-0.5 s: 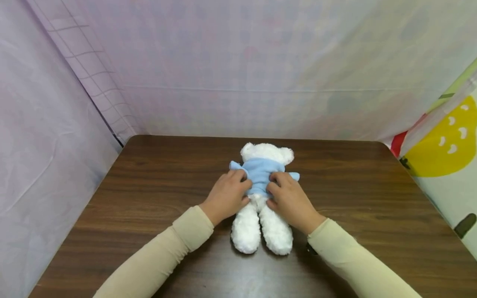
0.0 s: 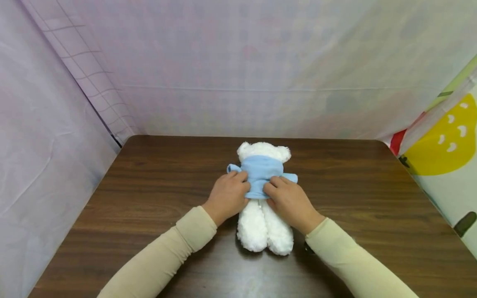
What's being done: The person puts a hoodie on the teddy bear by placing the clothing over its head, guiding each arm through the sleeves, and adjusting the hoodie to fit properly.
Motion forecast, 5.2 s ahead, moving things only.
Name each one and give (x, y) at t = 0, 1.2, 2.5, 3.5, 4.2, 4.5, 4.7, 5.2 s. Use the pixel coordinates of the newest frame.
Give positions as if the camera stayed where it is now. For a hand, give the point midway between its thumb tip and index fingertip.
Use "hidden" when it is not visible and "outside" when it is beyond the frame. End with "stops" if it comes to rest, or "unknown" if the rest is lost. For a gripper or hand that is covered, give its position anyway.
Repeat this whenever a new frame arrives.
left hand: (252, 192) (264, 184) (252, 185) (257, 183) (251, 191) (248, 189) (246, 190) (251, 189)
right hand: (274, 194) (284, 180) (289, 187) (275, 185) (273, 192) (274, 188) (281, 184) (271, 187)

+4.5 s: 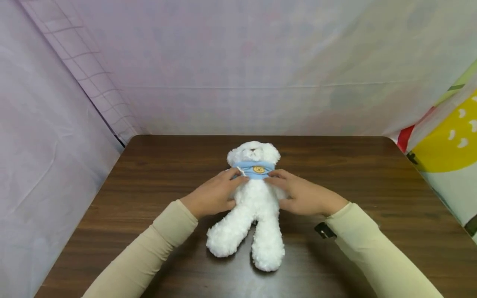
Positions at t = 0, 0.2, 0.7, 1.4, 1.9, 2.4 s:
light blue toy hoodie: (254, 171) (254, 171) (255, 171) (256, 166) (257, 178) (259, 183)

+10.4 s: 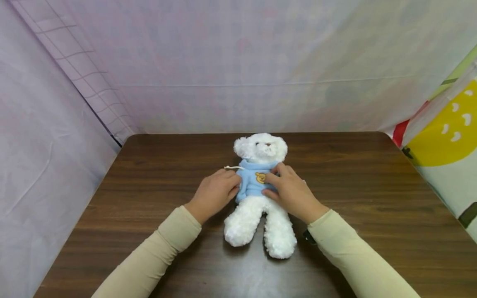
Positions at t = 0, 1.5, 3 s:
left hand: (246, 186) (239, 178) (233, 174)

